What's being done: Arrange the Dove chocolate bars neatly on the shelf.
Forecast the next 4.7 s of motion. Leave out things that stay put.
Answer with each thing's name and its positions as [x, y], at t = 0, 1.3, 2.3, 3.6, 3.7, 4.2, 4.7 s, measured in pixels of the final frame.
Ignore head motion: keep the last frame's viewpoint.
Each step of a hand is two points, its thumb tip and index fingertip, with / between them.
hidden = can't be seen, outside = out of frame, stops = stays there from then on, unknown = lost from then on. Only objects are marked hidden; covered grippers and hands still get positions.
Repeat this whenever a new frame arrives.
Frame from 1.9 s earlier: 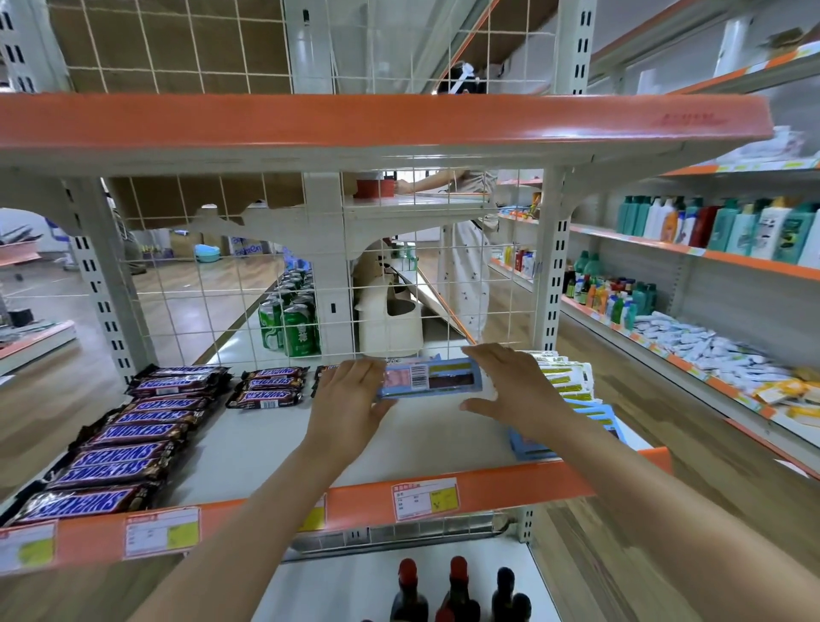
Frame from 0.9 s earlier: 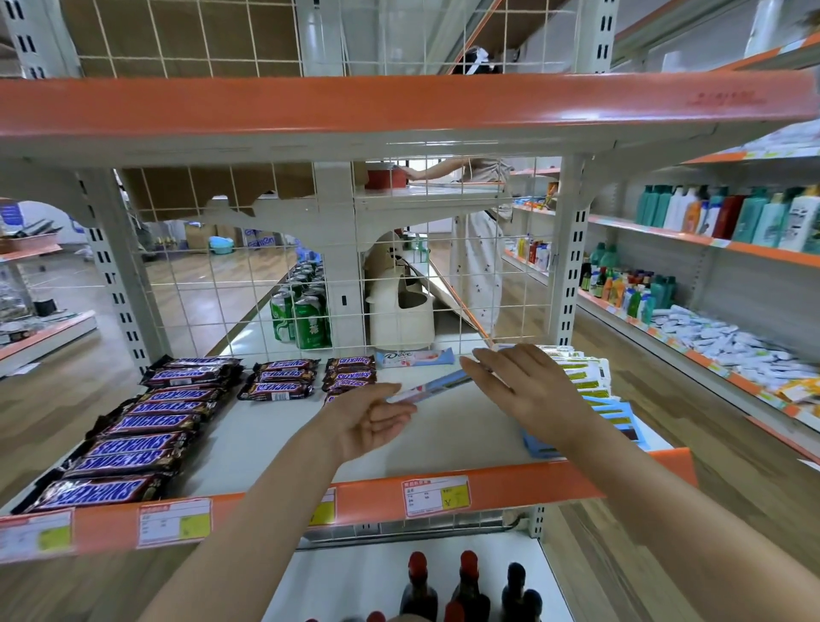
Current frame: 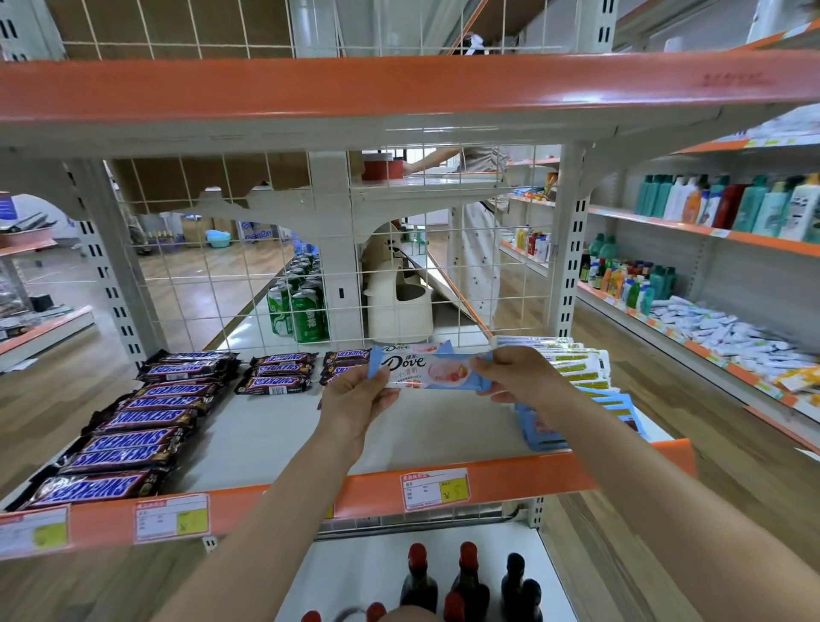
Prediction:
light blue Dove chocolate bar: [429, 369] [420, 356] [408, 349] [415, 352] stops
light blue Dove chocolate bar: [583, 433] [583, 433] [583, 433] [573, 432] [575, 430] [571, 427] [568, 424]
left hand: [387, 372]/[390, 371] [385, 363]/[380, 366] [374, 357]/[371, 357] [537, 404]/[521, 394] [539, 403]/[522, 393] [522, 393]/[505, 376] [511, 395]/[495, 376]
right hand: [469, 356]/[473, 373] [449, 351]/[457, 350] [436, 351]/[441, 344] [602, 429]/[591, 395] [603, 432]/[594, 402] [601, 427]/[594, 405] [595, 429]/[584, 406]

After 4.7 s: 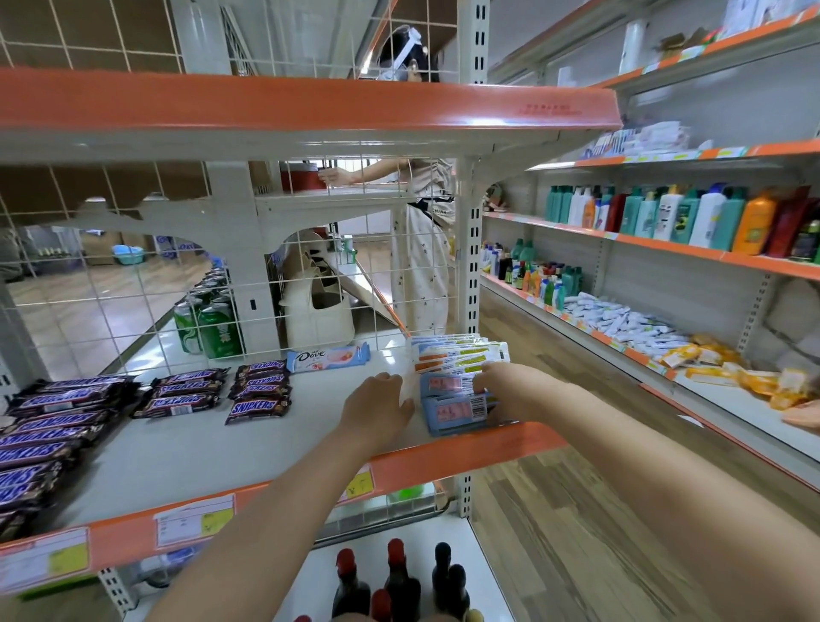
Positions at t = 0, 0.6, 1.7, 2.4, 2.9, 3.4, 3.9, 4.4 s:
light blue Dove chocolate bar: [465, 410] [431, 358] [340, 372] [335, 345] [328, 367] [327, 361] [334, 371] [338, 375]
left hand: [414, 389]/[401, 373] [387, 367]/[374, 354] [302, 378]/[307, 377] [276, 352]/[300, 377] [293, 382]/[302, 382] [286, 376]/[292, 380] [293, 385]/[299, 389] [295, 391]/[300, 397]
right hand: [489, 413]/[481, 393] [438, 358]/[443, 358] [373, 357]/[378, 363] [375, 338]/[376, 335] [378, 357]/[369, 359] [396, 321]/[393, 327] [377, 352]/[376, 354] [379, 347]/[376, 348]

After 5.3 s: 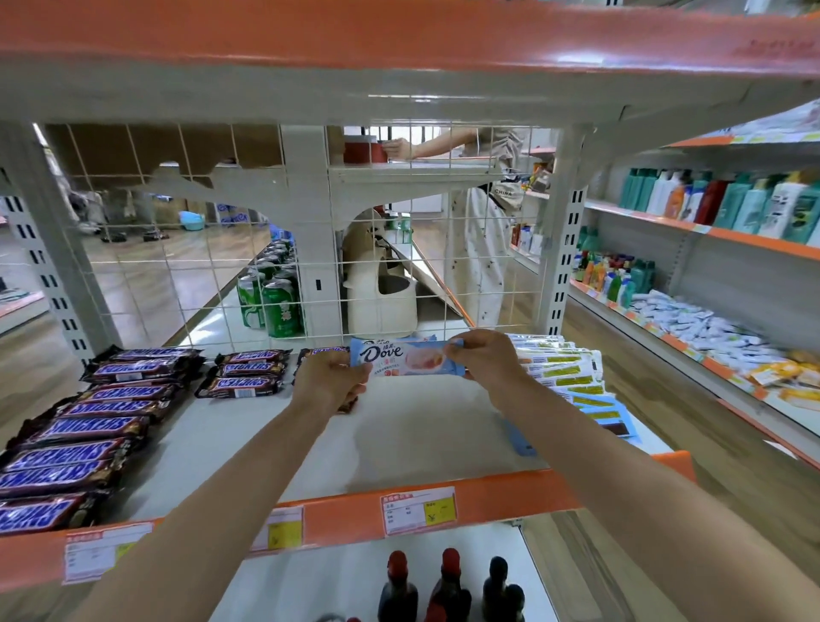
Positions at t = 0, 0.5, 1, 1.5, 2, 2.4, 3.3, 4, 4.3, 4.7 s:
light blue Dove chocolate bar: [409, 358] [398, 343] [391, 355] stops
light blue Dove chocolate bar: [583, 433] [583, 433] [583, 433] [583, 433] [583, 433] [583, 433] [583, 433] [564, 435] [568, 430] [583, 437]
left hand: [368, 366]/[362, 370] [368, 347]/[360, 359] [363, 352]/[355, 357] [365, 358]/[359, 360] [360, 352]/[353, 349] [383, 345]/[381, 340] [509, 409]/[493, 386] [511, 408]/[494, 379] [509, 409]/[492, 380] [492, 408]/[475, 379]
right hand: [445, 345]/[445, 347] [431, 329]/[434, 332] [422, 350]/[430, 344] [428, 342]/[434, 340] [425, 346]/[435, 337] [448, 344]/[450, 332] [585, 411]/[578, 378] [599, 439]/[582, 403] [598, 440]/[583, 401] [592, 424]/[607, 434]

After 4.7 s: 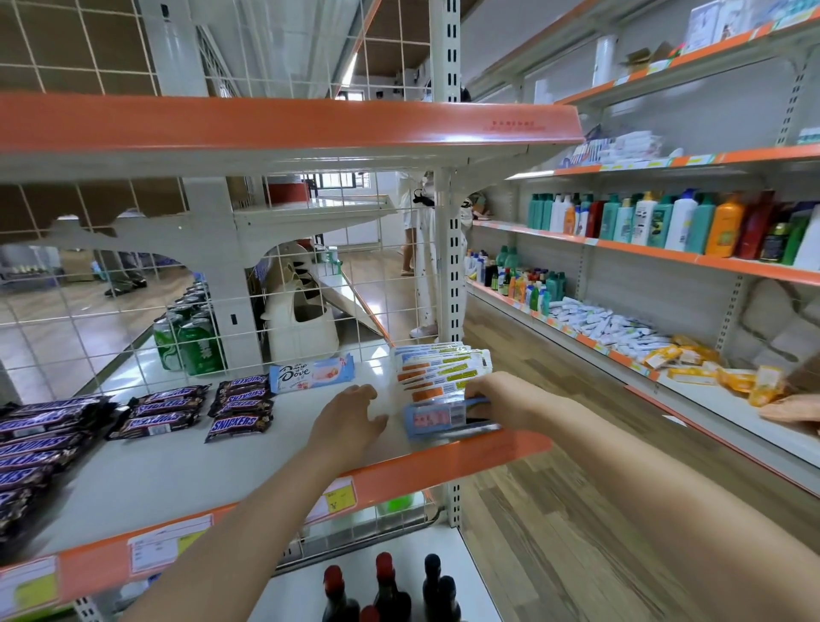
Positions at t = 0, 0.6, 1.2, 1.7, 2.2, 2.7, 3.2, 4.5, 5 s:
light blue Dove chocolate bar: [450, 414] [373, 378] [312, 380] [304, 395] [300, 372] [307, 401] [314, 403] stops
left hand: [387, 406]/[375, 384] [340, 377]/[345, 378] [273, 386]/[271, 392] [263, 400]/[253, 412] [242, 384]/[277, 407] [278, 395]/[287, 401] [270, 396]/[280, 403] [273, 402]/[275, 409] [279, 403]/[269, 414]
right hand: [469, 407]/[476, 412] [392, 374]/[395, 375] [369, 349]/[372, 358] [337, 379]/[339, 378] [364, 362]/[343, 364] [361, 389]/[356, 395] [382, 344]/[387, 360] [361, 366]/[358, 375] [353, 387]/[360, 381]

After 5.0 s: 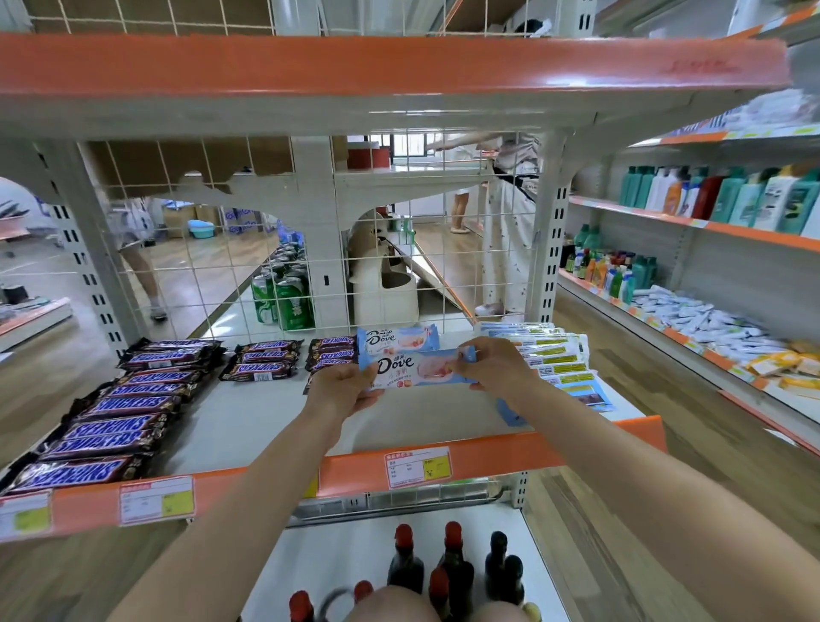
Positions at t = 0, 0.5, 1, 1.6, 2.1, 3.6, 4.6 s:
light blue Dove chocolate bar: [416, 368] [401, 352] [396, 347] stops
left hand: [377, 366]/[369, 375] [372, 354]/[364, 360] [366, 351]/[357, 351] [365, 348]/[360, 347] [371, 348]/[362, 346] [476, 375]/[455, 359] [488, 377]/[468, 369]
right hand: [449, 359]/[454, 353] [428, 349]/[438, 342] [424, 344]/[435, 337] [424, 342]/[433, 329] [425, 333]/[432, 325] [523, 372]/[529, 348] [566, 406]/[549, 384]

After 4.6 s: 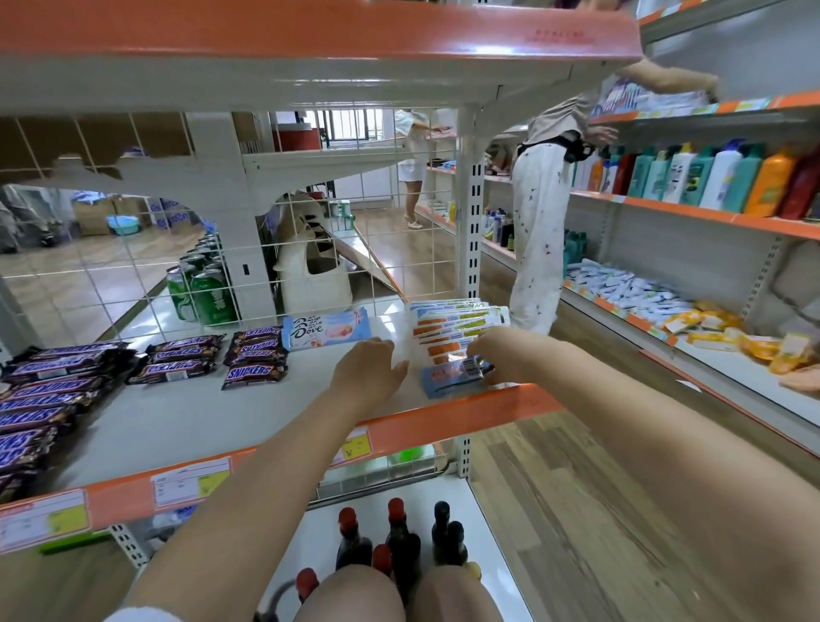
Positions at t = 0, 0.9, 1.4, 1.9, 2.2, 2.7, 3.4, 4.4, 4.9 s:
light blue Dove chocolate bar: [461, 376] [438, 332] [345, 337] [323, 343] [331, 343] [331, 347] [317, 324] [318, 349] [318, 347]
left hand: [408, 354]/[391, 348] [382, 344]/[374, 313] [320, 376]/[306, 327] [297, 379]/[291, 351] [299, 383]/[290, 346] [293, 385]/[287, 345] [262, 331]/[281, 352] [279, 359]/[278, 362] [284, 360]/[286, 363]
right hand: [485, 375]/[470, 355] [458, 338]/[449, 306] [392, 367]/[382, 335] [344, 353]/[336, 320] [388, 380]/[382, 337] [361, 339]/[370, 332] [400, 320]/[381, 320] [369, 301]/[374, 337] [361, 322]/[363, 326]

